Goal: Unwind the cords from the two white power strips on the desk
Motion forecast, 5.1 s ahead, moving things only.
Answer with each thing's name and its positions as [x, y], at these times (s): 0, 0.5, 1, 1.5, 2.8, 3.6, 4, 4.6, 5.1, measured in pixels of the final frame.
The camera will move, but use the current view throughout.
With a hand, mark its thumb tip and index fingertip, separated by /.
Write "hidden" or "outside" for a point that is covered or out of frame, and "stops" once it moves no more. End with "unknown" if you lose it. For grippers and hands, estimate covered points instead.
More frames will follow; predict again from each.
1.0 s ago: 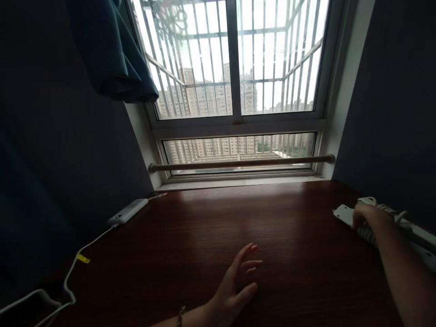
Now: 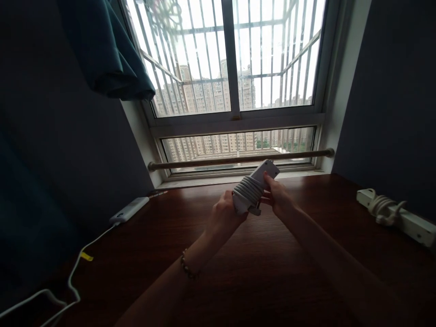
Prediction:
white power strip with blue sockets and grey cord: [255, 186] [228, 187] [235, 193] [231, 187] [272, 225] [239, 187] [245, 184] stops
left hand: [247, 210]/[237, 194] [246, 205]/[239, 198] [240, 205]/[241, 202] [225, 197]/[239, 198] [248, 238]/[260, 221] [238, 206]/[239, 193] [247, 211]/[231, 188] [250, 214]/[242, 197] [250, 210]/[240, 206]
right hand: [264, 172]/[260, 179] [240, 202]/[247, 195] [243, 207]/[244, 200] [269, 178]/[264, 182] [295, 157]/[278, 164] [246, 196]/[246, 198] [250, 195]/[257, 199] [251, 194]/[257, 195] [256, 189]/[256, 190]

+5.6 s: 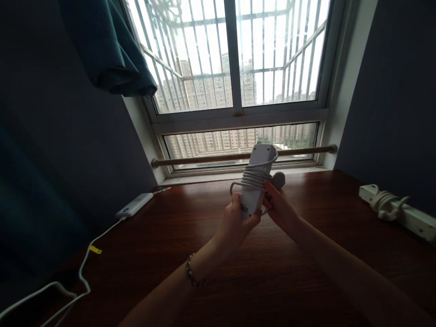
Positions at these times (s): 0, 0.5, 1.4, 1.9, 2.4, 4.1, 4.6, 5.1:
white power strip with blue sockets and grey cord: [255, 181] [260, 187] [264, 191] [263, 192] [261, 191] [268, 210] [266, 212] [265, 215]
left hand: [259, 211]/[247, 203] [261, 210]/[256, 206] [263, 210]/[261, 211] [265, 213]/[258, 212] [268, 222]/[256, 211] [274, 229]/[265, 221] unknown
right hand: [264, 181]/[264, 188] [264, 180]/[256, 186] [270, 172]/[273, 182] [275, 168]/[276, 177] [268, 174]/[269, 183] [273, 172]/[269, 178] unknown

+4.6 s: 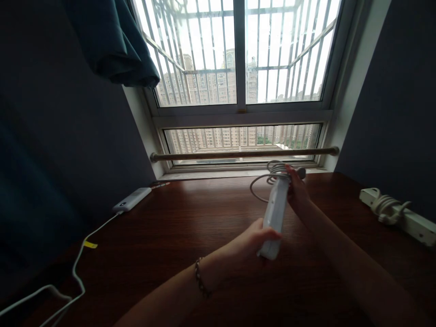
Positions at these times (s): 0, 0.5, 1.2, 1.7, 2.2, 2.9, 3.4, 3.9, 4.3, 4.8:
white power strip with blue sockets and grey cord: [271, 212] [270, 214] [236, 214] [248, 217] [248, 228] [247, 232] [247, 225] [245, 223] [246, 225] [248, 228]

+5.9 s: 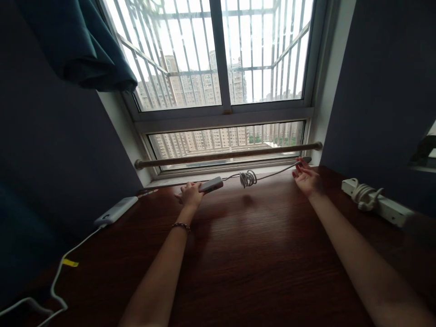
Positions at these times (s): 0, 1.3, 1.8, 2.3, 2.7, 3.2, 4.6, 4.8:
left hand: [205, 190]/[203, 184] [205, 197]/[204, 188] [229, 199]/[227, 186] [253, 245]/[259, 232] [249, 240]/[255, 228] [250, 245]/[257, 233] stops
right hand: [302, 169]/[303, 161] [288, 180]/[288, 180] [287, 184]/[289, 183] stops

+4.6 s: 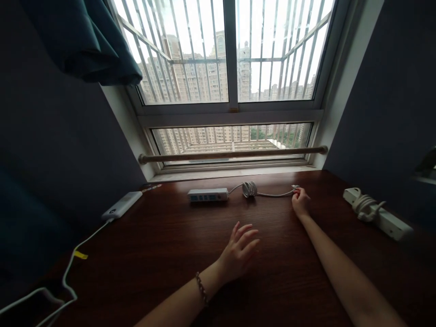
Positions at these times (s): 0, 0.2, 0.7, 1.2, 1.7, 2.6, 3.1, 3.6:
right hand: [294, 190]/[296, 189] [294, 190]/[296, 188] [295, 189]/[296, 188] [295, 189]/[297, 189] [293, 189]/[295, 188] [344, 192]/[352, 185] [375, 222]/[391, 219] unknown

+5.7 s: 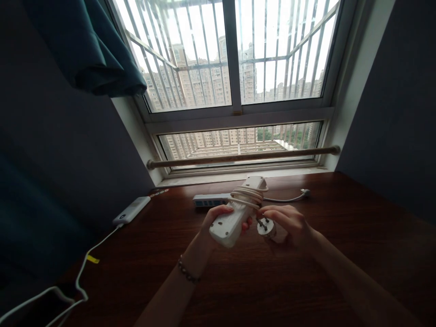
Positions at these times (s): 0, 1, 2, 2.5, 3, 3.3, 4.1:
off-white power strip with thick cream cord: [239, 212] [244, 224] [237, 228] [237, 236] [233, 241] [235, 247] [238, 263]
left hand: [233, 210]/[250, 212] [247, 221]/[250, 200] [239, 211]/[248, 208] [242, 208]/[252, 220] unknown
right hand: [268, 236]/[262, 224] [258, 213]/[255, 201] [253, 213]/[251, 203] [258, 209]/[257, 195] [257, 211]/[255, 197] [259, 209]/[256, 199] [257, 214]/[258, 205]

